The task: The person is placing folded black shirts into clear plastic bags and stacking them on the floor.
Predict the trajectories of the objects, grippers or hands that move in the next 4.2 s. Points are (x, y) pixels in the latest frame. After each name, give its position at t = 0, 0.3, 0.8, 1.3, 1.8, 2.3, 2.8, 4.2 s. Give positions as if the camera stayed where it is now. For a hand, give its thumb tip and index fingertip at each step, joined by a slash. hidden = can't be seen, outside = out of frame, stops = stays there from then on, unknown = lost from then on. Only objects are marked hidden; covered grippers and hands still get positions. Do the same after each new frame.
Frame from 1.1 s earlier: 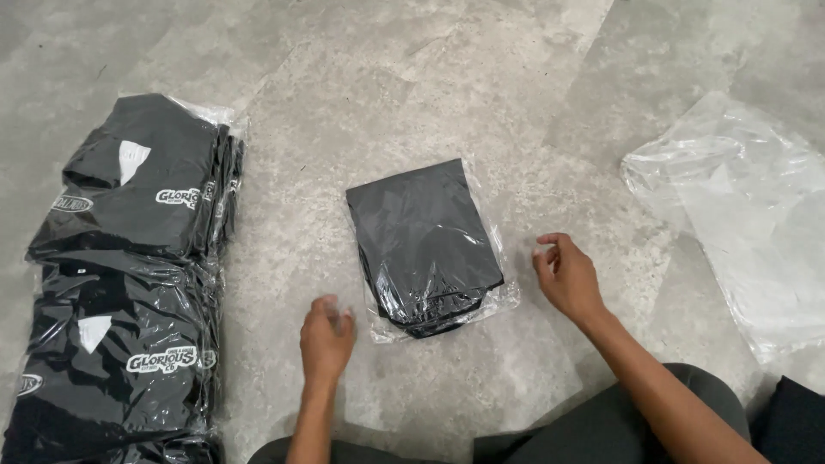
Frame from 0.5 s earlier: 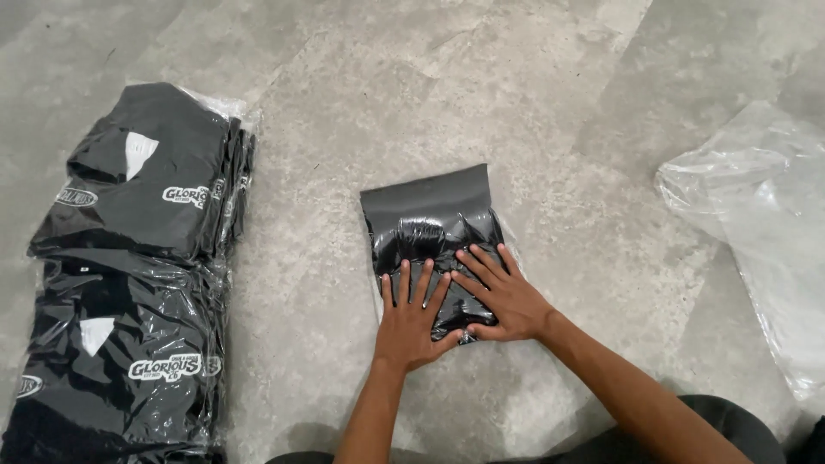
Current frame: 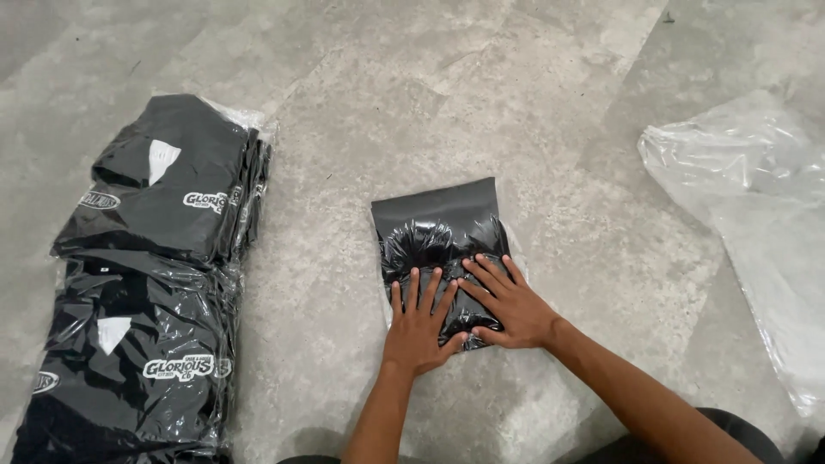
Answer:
folded black shirt in clear plastic bag: (443, 264) (443, 264) (449, 274) (468, 302) (491, 335) (479, 343) (479, 343) (159, 435)
left hand: (468, 335)/(457, 282) (474, 337)/(452, 278) (495, 366)/(480, 326) (479, 373)/(475, 350) (417, 289)/(412, 272) (451, 311)/(429, 269) (466, 325)/(453, 287) (53, 432)/(65, 409)
right hand: (470, 330)/(455, 283) (468, 266)/(457, 248) (436, 220)/(431, 189) (492, 346)/(474, 346) (512, 409)/(512, 407) (486, 356)/(492, 317) (478, 341)/(489, 298) (238, 391)/(269, 359)

